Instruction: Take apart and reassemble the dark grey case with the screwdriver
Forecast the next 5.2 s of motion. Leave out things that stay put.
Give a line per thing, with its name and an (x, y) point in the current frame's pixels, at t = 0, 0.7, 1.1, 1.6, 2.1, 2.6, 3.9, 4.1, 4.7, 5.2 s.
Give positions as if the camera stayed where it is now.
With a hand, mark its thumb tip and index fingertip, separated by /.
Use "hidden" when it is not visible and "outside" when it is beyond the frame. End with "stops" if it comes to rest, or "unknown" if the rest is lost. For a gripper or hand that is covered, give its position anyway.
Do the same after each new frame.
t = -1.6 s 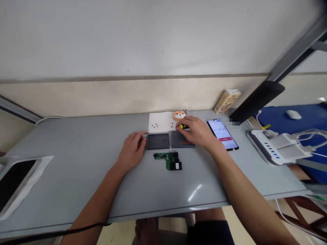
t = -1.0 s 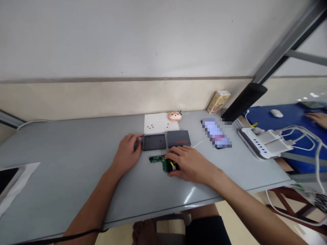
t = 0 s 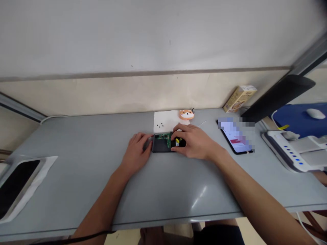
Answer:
black and yellow screwdriver: (180, 142) (177, 144) (179, 144) (190, 135) (193, 130) (209, 120) (196, 119) (194, 122) (192, 123) (191, 127)
left hand: (151, 142)/(154, 137) (151, 141)/(154, 139) (151, 141)/(154, 139) (159, 141)/(159, 132) (174, 153)/(175, 137) (174, 152)/(176, 139) (174, 150)/(173, 138) (168, 139)/(169, 133) (168, 138)/(169, 140) (174, 152)/(173, 136)
right hand: (173, 148)/(172, 141) (170, 152)/(169, 143) (174, 153)/(171, 142) (182, 138)/(177, 128) (186, 134)/(188, 132) (217, 105)/(205, 112) (211, 105)/(201, 117) (207, 106)/(197, 118) (204, 106)/(196, 118) (198, 111)/(194, 123)

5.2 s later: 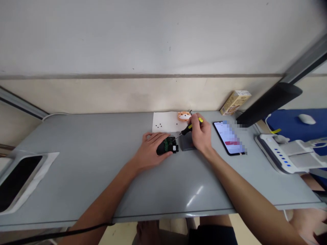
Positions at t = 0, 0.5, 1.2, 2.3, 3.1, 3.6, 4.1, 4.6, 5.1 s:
black and yellow screwdriver: (187, 129) (186, 131) (178, 128) (183, 128) (179, 127) (179, 126) (181, 125) (184, 123) (185, 126)
left hand: (172, 152)/(171, 137) (171, 151)/(172, 139) (171, 151)/(171, 145) stops
right hand: (194, 114)/(190, 125) (190, 117)/(189, 128) (170, 119)/(170, 123) (183, 113)/(188, 120) (188, 110)/(181, 115) (189, 110)/(182, 116) (192, 108)/(181, 117) (194, 106)/(182, 113) (193, 108)/(186, 116)

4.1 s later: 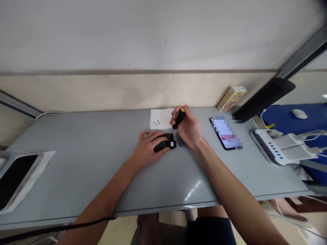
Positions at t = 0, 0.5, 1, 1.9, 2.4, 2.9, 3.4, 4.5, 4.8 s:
black and yellow screwdriver: (178, 120) (181, 119) (182, 122) (184, 120) (185, 120) (186, 112) (189, 110) (177, 118) (175, 119)
left hand: (168, 147)/(168, 141) (168, 147)/(169, 141) (168, 147)/(167, 141) (168, 147)/(168, 141) (168, 147)/(169, 141) (167, 147)/(168, 142) (156, 137)/(161, 135) (156, 134)/(157, 137) (155, 134)/(156, 135)
right hand: (188, 103)/(178, 113) (190, 102)/(178, 109) (189, 103)/(183, 112) (180, 108)/(185, 114) (183, 106)/(181, 114) (193, 102)/(189, 106) (196, 102)/(193, 106) (186, 105)/(180, 112) (184, 106)/(180, 113)

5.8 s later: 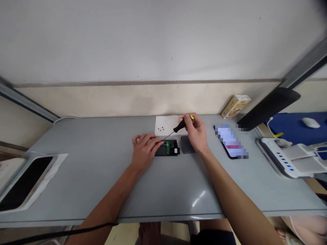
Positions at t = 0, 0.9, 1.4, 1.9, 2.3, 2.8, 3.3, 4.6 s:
black and yellow screwdriver: (179, 127) (174, 129) (164, 134) (169, 127) stops
right hand: (186, 115)/(182, 120) (178, 122)/(177, 124) (162, 128)/(163, 130) (165, 115)/(166, 118) (175, 112)/(167, 116) (168, 114)/(172, 119) (167, 115)/(172, 121) (179, 110)/(166, 112)

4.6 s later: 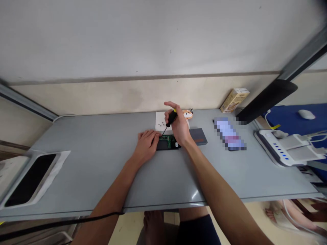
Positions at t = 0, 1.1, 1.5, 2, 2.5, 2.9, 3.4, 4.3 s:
right hand: (179, 104)/(166, 106) (181, 104)/(170, 111) (171, 108)/(173, 117) (172, 107)/(177, 115) (177, 106)/(171, 113) (173, 108)/(169, 112) (173, 107)/(167, 111) (171, 109)/(171, 114)

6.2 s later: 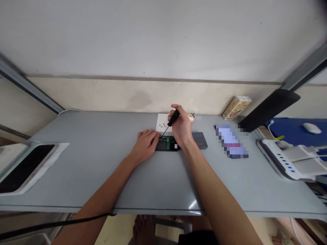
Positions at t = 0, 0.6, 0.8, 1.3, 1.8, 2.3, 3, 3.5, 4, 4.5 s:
black and yellow screwdriver: (172, 120) (172, 120) (171, 122) (171, 121) (171, 120) (170, 120) (200, 139) (182, 141) (184, 124) (185, 122)
green circuit board: (169, 143) (169, 143) (168, 143) (169, 143) (169, 143) (169, 143) (169, 142) (163, 139) hidden hidden
dark grey case lid with red lettering: (198, 140) (198, 140) (198, 140) (198, 140) (198, 140) (198, 140) (192, 141) (175, 143) (168, 143) (169, 138)
left hand: (159, 136)/(162, 139) (159, 136)/(162, 138) (159, 136)/(161, 138) (159, 136)/(162, 139) (159, 137)/(162, 138) (159, 137)/(162, 138) (160, 151)/(161, 133) (160, 153)/(159, 131) (161, 154)/(161, 135) (159, 140)/(161, 137)
right hand: (181, 104)/(174, 108) (183, 104)/(170, 107) (178, 106)/(172, 113) (181, 104)/(173, 112) (179, 105)/(171, 111) (173, 107)/(170, 111) (194, 149)/(189, 134) (177, 153)/(174, 140) (174, 120)/(171, 122) (192, 115)/(186, 120)

